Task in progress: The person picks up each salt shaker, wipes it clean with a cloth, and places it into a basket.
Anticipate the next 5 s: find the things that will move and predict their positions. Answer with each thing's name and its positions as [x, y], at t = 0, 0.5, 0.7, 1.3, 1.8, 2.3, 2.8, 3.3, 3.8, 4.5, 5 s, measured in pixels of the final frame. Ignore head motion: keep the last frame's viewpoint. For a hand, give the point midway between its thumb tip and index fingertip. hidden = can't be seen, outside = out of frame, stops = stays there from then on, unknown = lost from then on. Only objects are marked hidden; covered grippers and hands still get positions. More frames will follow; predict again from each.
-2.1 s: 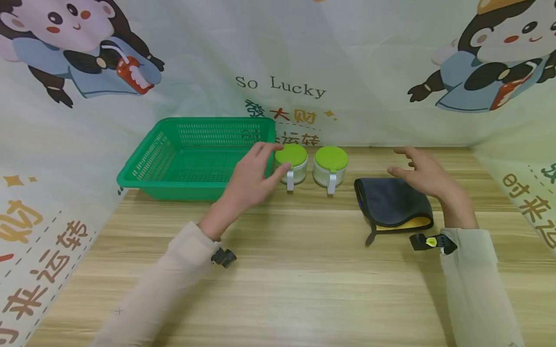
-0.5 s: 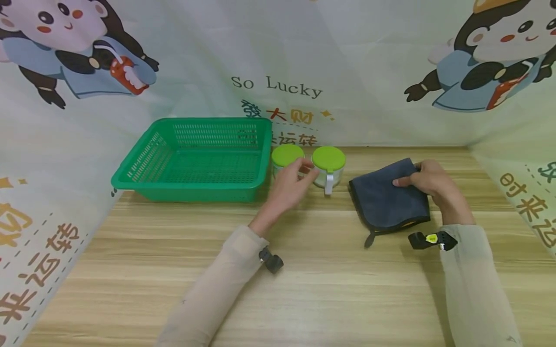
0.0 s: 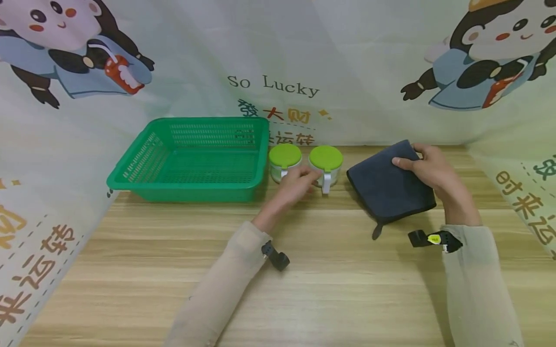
clear salt shaker with green lid: [326, 167] [326, 167] [326, 167] [327, 170] [326, 170] [321, 169] [324, 147] [313, 143] stops
dark gray and yellow cloth: [391, 183] [394, 174] [395, 174] [396, 175] [395, 175] [394, 174] [388, 175] [375, 179] [364, 179] [351, 191] [347, 200]
left hand: [311, 175] [317, 179] [319, 178] [322, 185] [316, 182] [312, 181] [311, 165] [297, 160] stops
right hand: [384, 153] [389, 138] [389, 139] [391, 139] [389, 140] [389, 139] [378, 142] [364, 145] [350, 139] [323, 152] [311, 164]

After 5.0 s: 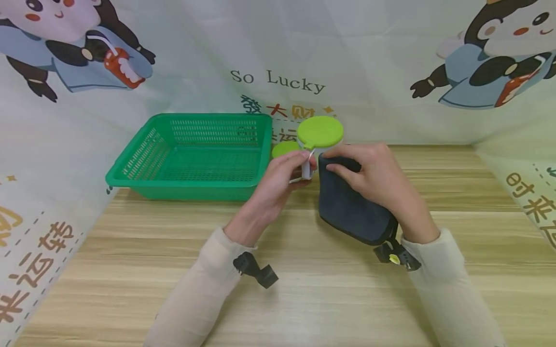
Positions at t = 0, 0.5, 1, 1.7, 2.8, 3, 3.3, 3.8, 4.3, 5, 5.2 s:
clear salt shaker with green lid: [320, 141] [320, 140] [318, 139] [317, 141] [318, 139] [318, 140] [318, 139] [312, 136] [308, 137] [315, 140] [312, 140]
dark gray and yellow cloth: [354, 200] [350, 202] [349, 203] [345, 201] [342, 199] [342, 199] [341, 200] [339, 206] [338, 207] [336, 199] [337, 202]
left hand: [303, 159] [306, 160] [304, 158] [304, 159] [303, 159] [304, 159] [304, 158] [296, 154] [291, 152] [297, 156] [295, 155]
right hand: [316, 163] [314, 162] [312, 166] [312, 161] [311, 162] [311, 162] [311, 160] [306, 169] [303, 172] [309, 160] [308, 164]

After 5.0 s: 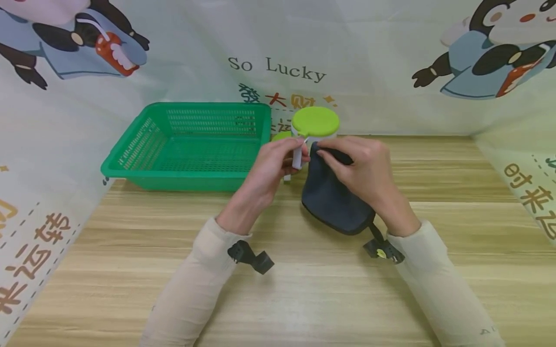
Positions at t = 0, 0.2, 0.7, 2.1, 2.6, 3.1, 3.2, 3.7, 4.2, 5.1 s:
dark gray and yellow cloth: [336, 191] [337, 193] [341, 199] [345, 197] [339, 190] [344, 196] [345, 198] [347, 195] [345, 188] [351, 196]
right hand: [309, 151] [308, 155] [306, 164] [310, 161] [312, 151] [311, 160] [311, 162] [312, 159] [317, 149] [315, 159]

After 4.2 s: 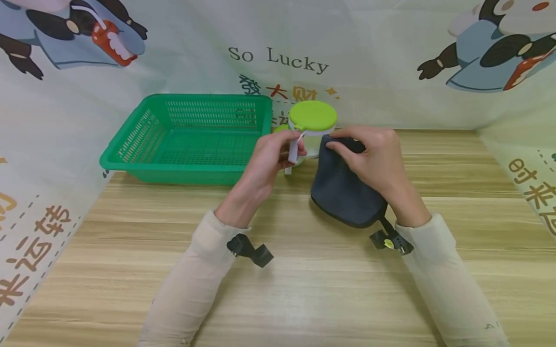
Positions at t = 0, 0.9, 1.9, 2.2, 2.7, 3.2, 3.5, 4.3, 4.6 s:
right hand: [319, 143] [317, 154] [318, 154] [317, 157] [322, 148] [327, 144] [329, 149] [324, 145] [329, 141]

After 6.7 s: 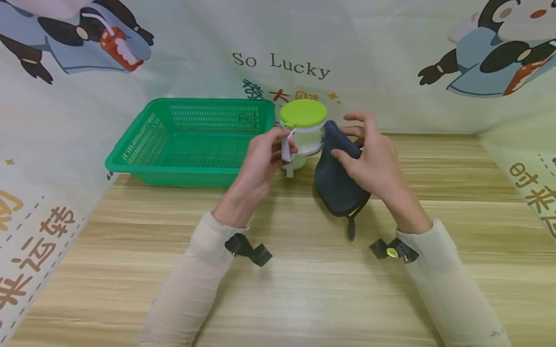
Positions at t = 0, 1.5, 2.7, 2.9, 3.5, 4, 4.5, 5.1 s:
clear salt shaker with green lid: [304, 126] [312, 133] stops
dark gray and yellow cloth: [341, 173] [351, 183] [349, 189] [349, 187] [354, 185] [351, 189] stops
left hand: [285, 138] [293, 145] stops

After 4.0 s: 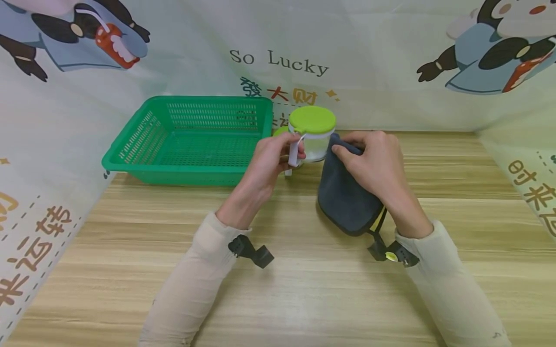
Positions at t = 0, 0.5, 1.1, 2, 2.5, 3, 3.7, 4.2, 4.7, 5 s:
clear salt shaker with green lid: [312, 133] [312, 133] [312, 132] [312, 133] [315, 133] [308, 128] [309, 131] [323, 141] [315, 133] [315, 135]
dark gray and yellow cloth: [349, 187] [347, 188] [348, 188] [349, 188] [354, 181] [342, 174] [345, 175] [357, 178] stops
right hand: [324, 145] [326, 145] [323, 147] [329, 145] [335, 140] [326, 144] [332, 136] [340, 136] [336, 139] [334, 140]

